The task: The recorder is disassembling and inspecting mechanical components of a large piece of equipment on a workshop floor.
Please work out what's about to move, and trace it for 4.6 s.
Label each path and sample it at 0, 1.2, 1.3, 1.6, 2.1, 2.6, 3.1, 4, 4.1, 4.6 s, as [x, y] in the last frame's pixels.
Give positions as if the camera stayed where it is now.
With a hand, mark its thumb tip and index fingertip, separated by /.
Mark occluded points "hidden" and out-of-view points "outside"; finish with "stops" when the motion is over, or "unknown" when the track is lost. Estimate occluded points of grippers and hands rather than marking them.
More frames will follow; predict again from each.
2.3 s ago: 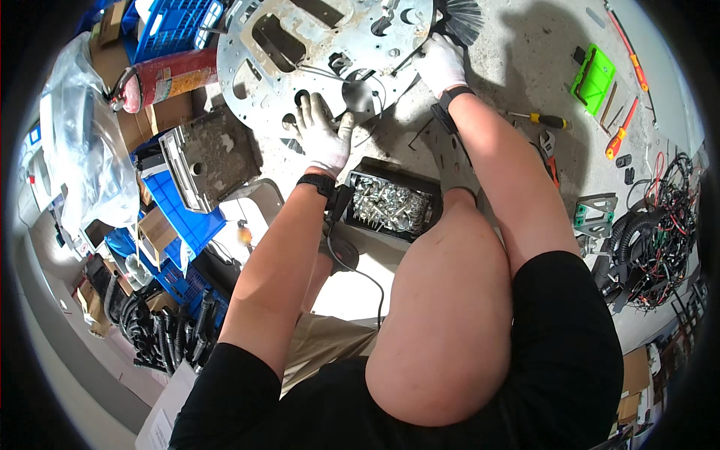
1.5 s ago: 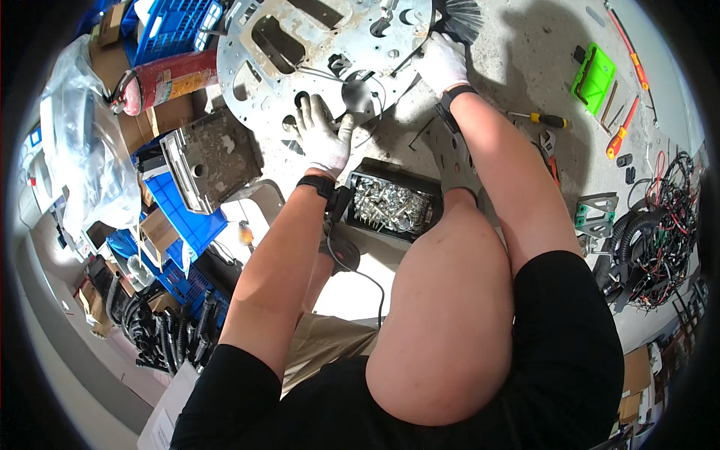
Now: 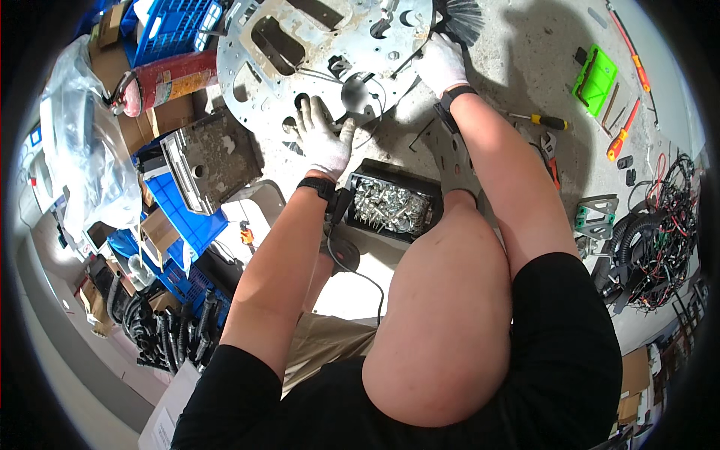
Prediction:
round metal plate assembly with sweeper brushes: [322, 49] [322, 49] [322, 49] [323, 52] [327, 42] [329, 46] [326, 44] [344, 53] [343, 53] [346, 63]
left hand: [351, 123]/[312, 98] [353, 126]/[314, 97] [353, 126]/[314, 97] [335, 121]/[314, 94] [314, 116]/[289, 83] [317, 122]/[302, 73] [287, 132]/[278, 80] [309, 140]/[298, 105] [318, 141]/[302, 104] [343, 149]/[328, 117]
right hand: [413, 57]/[423, 49] [427, 63]/[431, 64] [427, 71]/[429, 74] [412, 110]/[417, 106] [419, 50]/[403, 57] [422, 52]/[417, 60] [405, 69]/[396, 81] [428, 54]/[418, 41] [437, 53]/[422, 41] [434, 66]/[435, 65]

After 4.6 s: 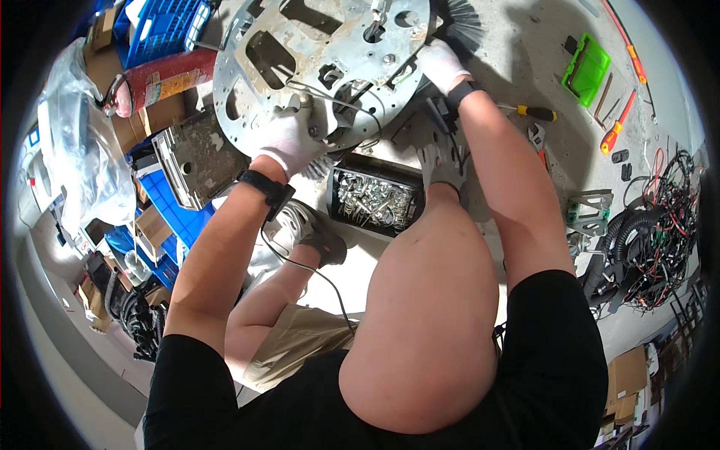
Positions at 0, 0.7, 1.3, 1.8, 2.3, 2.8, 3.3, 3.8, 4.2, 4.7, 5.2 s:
round metal plate assembly with sweeper brushes: [324, 58] [290, 70] [254, 90] [257, 93] [269, 88] [276, 84] [278, 116] [288, 117] [290, 116] [293, 114] [300, 110]
black hex key: [401, 129] [401, 129] [401, 129] [401, 129] [401, 129] [401, 129] [401, 129] [401, 129] [391, 122] [381, 114] [409, 111]
left hand: [322, 144]/[307, 113] [327, 167]/[262, 126] [299, 163]/[238, 140] [307, 144]/[239, 130] [325, 125]/[265, 111] [335, 120]/[237, 83] [299, 83]/[318, 51] [325, 62]/[314, 41] [318, 61]/[314, 36] [324, 49]/[315, 34] [314, 62]/[307, 49]
right hand: [417, 58]/[419, 57] [296, 73]/[348, 74] [274, 103]/[311, 98] [267, 89]/[316, 89] [300, 62]/[340, 64] [311, 58]/[352, 65] [303, 81]/[333, 83] [408, 82]/[400, 81] [386, 115]/[386, 112] [396, 128]/[392, 120] [434, 122]/[429, 109]

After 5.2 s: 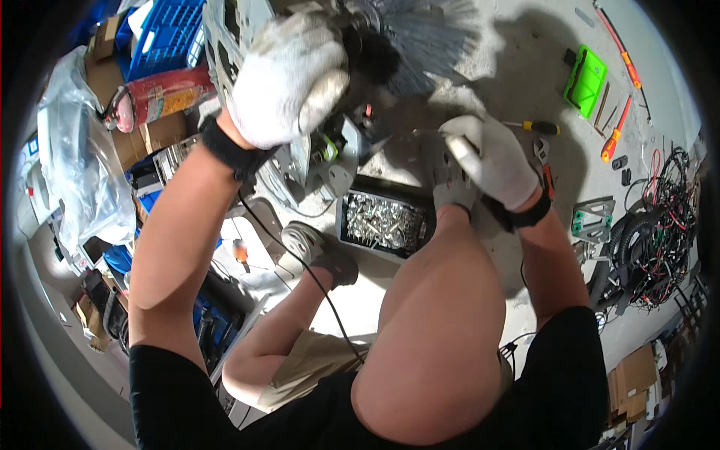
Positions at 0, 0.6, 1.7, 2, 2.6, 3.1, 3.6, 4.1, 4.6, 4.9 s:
round metal plate assembly with sweeper brushes: [321, 129] [306, 41] [305, 81] [306, 83] [304, 88] [307, 87] [303, 88] [307, 89] stops
black hex key: [428, 132] [373, 134] [363, 128] [357, 119] [368, 108] [378, 98] [392, 78] [367, 105] [366, 95] [367, 95]
left hand: [340, 79]/[331, 65] [337, 122]/[334, 90] [353, 85]/[349, 69] [347, 80]/[346, 59] [347, 65]/[347, 52] [353, 85]/[344, 57] [355, 72]/[345, 54] [352, 69]/[339, 60] [351, 68]/[340, 61] [351, 61]/[344, 56]
right hand: [451, 142]/[446, 129] [406, 131]/[396, 114] [386, 134]/[375, 121] [383, 133]/[372, 118] [379, 120]/[358, 107] [359, 111]/[369, 98] [366, 86]/[371, 91] [363, 96]/[374, 103] [359, 98]/[363, 103] [368, 99]/[368, 104]

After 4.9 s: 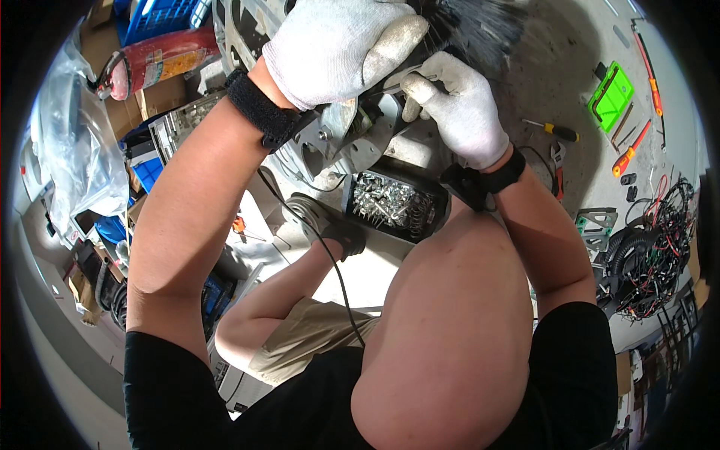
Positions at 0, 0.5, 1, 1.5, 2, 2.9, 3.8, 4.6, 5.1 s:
black hex key: [403, 78] [401, 78] [401, 79] [426, 90] [399, 103] [394, 100] [393, 108] [385, 110] [388, 99]
left hand: [403, 44]/[393, 35] [403, 42]/[396, 30] [396, 42]/[398, 30] [403, 37]/[400, 26] [406, 33]/[399, 27] [404, 26]/[397, 22] [412, 22]/[402, 22] [415, 23]/[400, 22] [420, 21]/[404, 21]
right hand: [405, 83]/[404, 88] [400, 83]/[399, 87] [401, 80]/[402, 86] [400, 89]/[416, 99] [414, 91]/[430, 91] [406, 101]/[421, 110] [400, 117]/[415, 123] [391, 119]/[405, 126] [402, 103]/[421, 110]

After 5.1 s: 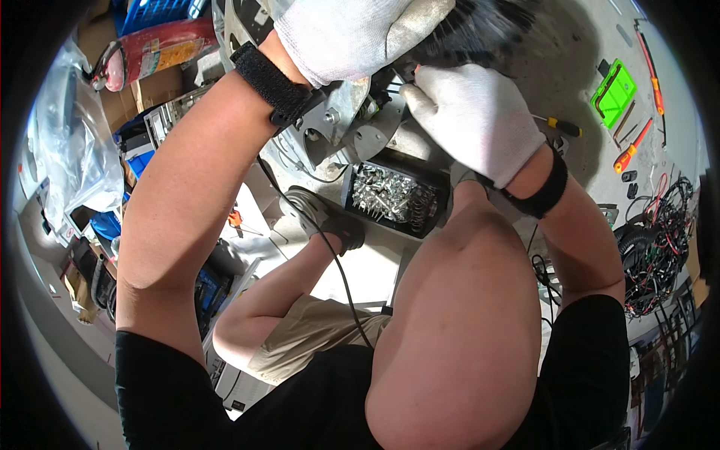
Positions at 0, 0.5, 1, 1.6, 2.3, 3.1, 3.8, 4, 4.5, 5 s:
black hex key: [396, 85] hidden hidden [410, 82] [409, 96] [407, 110] [403, 102] [402, 102] [398, 109] [401, 114]
right hand: [411, 90]/[430, 98] [409, 100]/[427, 109] [409, 51]/[402, 41] [426, 83]/[438, 80] [430, 32]/[421, 38] [433, 135]/[444, 135] [411, 138]/[426, 140] [410, 138]/[425, 141] [410, 134]/[422, 138] [419, 137]/[433, 139]

